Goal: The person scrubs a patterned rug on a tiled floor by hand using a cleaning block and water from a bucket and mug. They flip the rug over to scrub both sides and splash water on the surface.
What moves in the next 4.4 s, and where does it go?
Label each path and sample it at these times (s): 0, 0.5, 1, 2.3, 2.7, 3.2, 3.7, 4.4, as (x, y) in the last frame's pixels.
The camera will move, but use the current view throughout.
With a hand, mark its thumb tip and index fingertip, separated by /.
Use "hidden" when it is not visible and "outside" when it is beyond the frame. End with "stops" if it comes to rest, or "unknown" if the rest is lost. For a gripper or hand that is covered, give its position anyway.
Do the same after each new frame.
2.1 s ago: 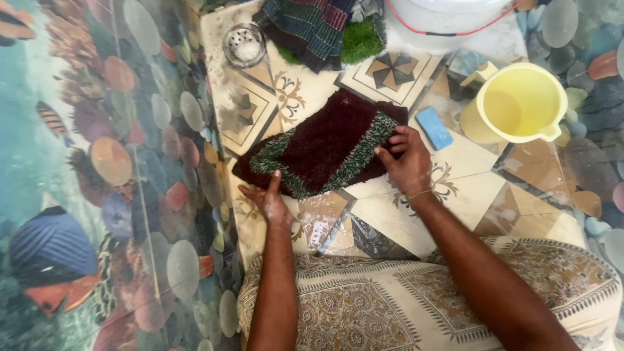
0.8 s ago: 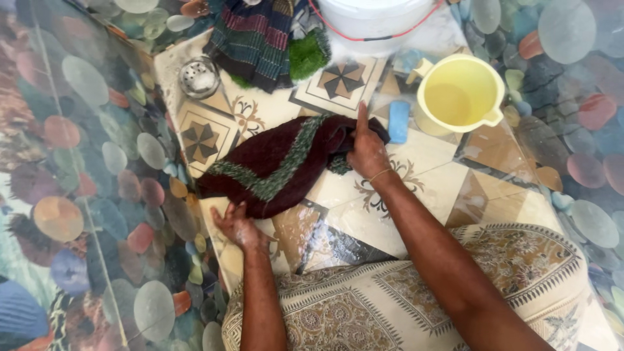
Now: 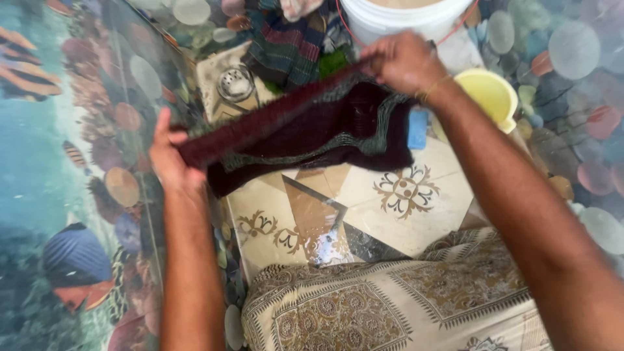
maroon rug with green border: (304, 129) (313, 106) (317, 145) (320, 159) (325, 153) (326, 158) (331, 157) (319, 148)
blue soap bar: (417, 129) (417, 129) (417, 129) (424, 116) (432, 116) (391, 105) (315, 135) (238, 166)
left hand: (172, 126)/(169, 107) (204, 176)/(205, 155) (286, 197)/(267, 178) (314, 194)/(291, 166) (297, 218)/(275, 178) (297, 220)/(277, 181) (297, 216)/(269, 180) (276, 211)/(239, 183)
right hand: (371, 66)/(363, 64) (386, 133)/(379, 131) (418, 123)/(439, 120) (423, 126)/(429, 109) (426, 130)/(447, 105) (388, 111)/(394, 108) (327, 140)/(315, 124) (244, 172)/(244, 169)

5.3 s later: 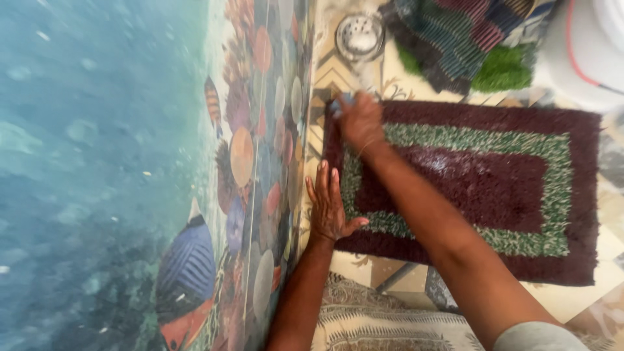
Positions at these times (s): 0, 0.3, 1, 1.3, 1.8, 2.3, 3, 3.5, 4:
maroon rug with green border: (458, 188) (459, 190) (447, 180) (458, 183) (450, 187) (454, 188) (470, 181) (449, 177) (442, 177)
blue soap bar: (342, 103) (353, 101) (513, 139) (494, 152) (471, 177) (367, 232) (347, 230) (328, 203) (327, 207)
left hand: (365, 222)/(333, 172) (367, 221)/(336, 170) (379, 211)/(357, 163) (380, 211)/(358, 165) (374, 230)/(357, 185) (367, 212)/(351, 177) (315, 194)/(308, 166) (323, 205)/(295, 173) (326, 208)/(296, 174)
right hand: (336, 127)/(342, 127) (349, 122)/(348, 111) (503, 147)/(535, 123) (481, 171)/(502, 147) (467, 177)/(464, 171) (386, 229)/(388, 211) (343, 239)/(342, 236) (329, 211)/(331, 204) (323, 202)/(337, 205)

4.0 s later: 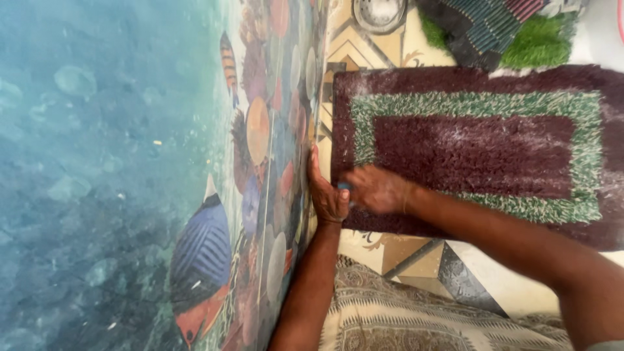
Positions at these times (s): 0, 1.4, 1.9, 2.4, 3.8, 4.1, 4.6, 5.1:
maroon rug with green border: (476, 156) (472, 154) (475, 161) (454, 165) (480, 169) (479, 167) (474, 176) (479, 174)
blue soap bar: (344, 187) (381, 157) (381, 173) (470, 187) (484, 183) (468, 179) (539, 115) (405, 128)
left hand: (345, 188)/(312, 151) (353, 171)/(329, 142) (360, 168)/(358, 142) (402, 190)/(380, 153) (417, 217)/(394, 167) (415, 221)/(390, 169) stops
right hand: (340, 182)/(354, 186) (389, 162)/(389, 164) (397, 175)/(400, 168) (473, 201)/(471, 193) (475, 192)/(482, 170) (453, 188)/(454, 169) (535, 120)/(541, 112) (416, 122)/(406, 133)

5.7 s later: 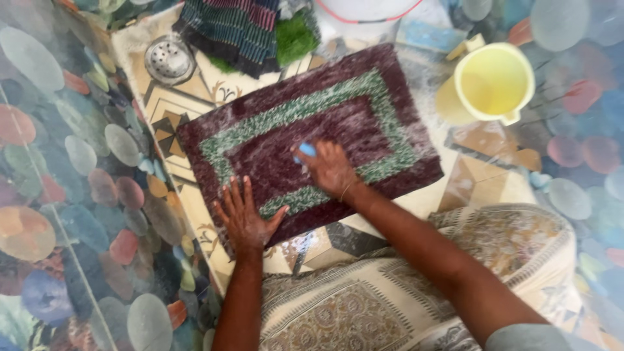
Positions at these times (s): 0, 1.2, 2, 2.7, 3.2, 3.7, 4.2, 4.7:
maroon rug with green border: (312, 149) (298, 140) (302, 141) (313, 144) (314, 144) (310, 140) (307, 148) (308, 142)
blue soap bar: (307, 150) (222, 186) (280, 84) (274, 93) (255, 196) (330, 174) (401, 157) (353, 117)
left hand: (285, 206)/(244, 177) (246, 221)/(196, 199) (248, 209)/(198, 192) (250, 203)/(207, 186) (233, 209)/(202, 187) (228, 202)/(203, 182) (231, 199)/(208, 184) (244, 184)/(211, 177)
right hand: (321, 149)/(318, 138) (240, 196)/(223, 199) (283, 96)/(276, 80) (281, 106)/(272, 106) (257, 204)/(255, 190) (314, 180)/(315, 168) (391, 152)/(394, 142) (343, 127)/(347, 120)

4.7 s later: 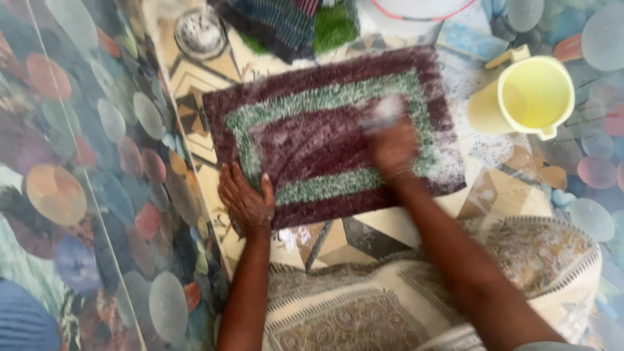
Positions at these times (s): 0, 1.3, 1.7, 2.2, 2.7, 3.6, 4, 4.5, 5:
maroon rug with green border: (331, 139) (344, 149) (349, 137) (351, 117) (340, 138) (330, 132) (343, 129) (325, 127) (321, 124)
blue soap bar: (378, 119) (424, 86) (477, 48) (501, 104) (504, 163) (411, 88) (230, 167) (226, 187) (243, 142)
left hand: (264, 176)/(232, 166) (257, 119)/(217, 111) (233, 109)/(213, 110) (167, 179)/(210, 192) (247, 232)/(254, 223) (283, 199)/(246, 168) (289, 199)/(238, 175) (256, 216)/(210, 189) (254, 214)/(212, 185)
right hand: (367, 128)/(372, 122) (414, 93)/(419, 82) (467, 50)/(469, 40) (505, 100)/(509, 77) (455, 153)/(461, 151) (403, 77)/(421, 65) (229, 182)/(220, 161) (229, 199)/(227, 191) (210, 170)/(215, 170)

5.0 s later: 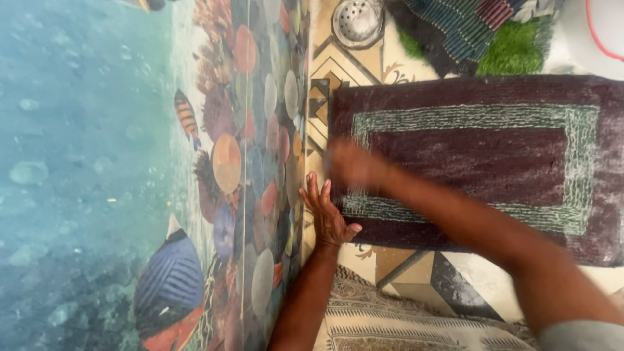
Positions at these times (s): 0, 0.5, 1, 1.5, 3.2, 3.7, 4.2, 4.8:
maroon rug with green border: (470, 166) (471, 172) (472, 182) (467, 184) (475, 175) (465, 180) (453, 177) (460, 178)
blue soap bar: (369, 148) (403, 111) (359, 184) (396, 213) hidden (570, 133) (555, 116) (559, 132)
left hand: (359, 223)/(326, 178) (362, 223)/(332, 177) (368, 222)/(344, 175) (365, 216)/(345, 175) (368, 203)/(349, 170) (372, 199)/(348, 171) (373, 201)/(352, 167) (374, 206)/(348, 169)
right hand: (329, 162)/(332, 164) (399, 123)/(402, 120) (363, 188)/(361, 188) (398, 207)/(395, 196) (373, 190)/(369, 171) (554, 125)/(598, 129) (550, 124)/(565, 103) (539, 142)/(574, 118)

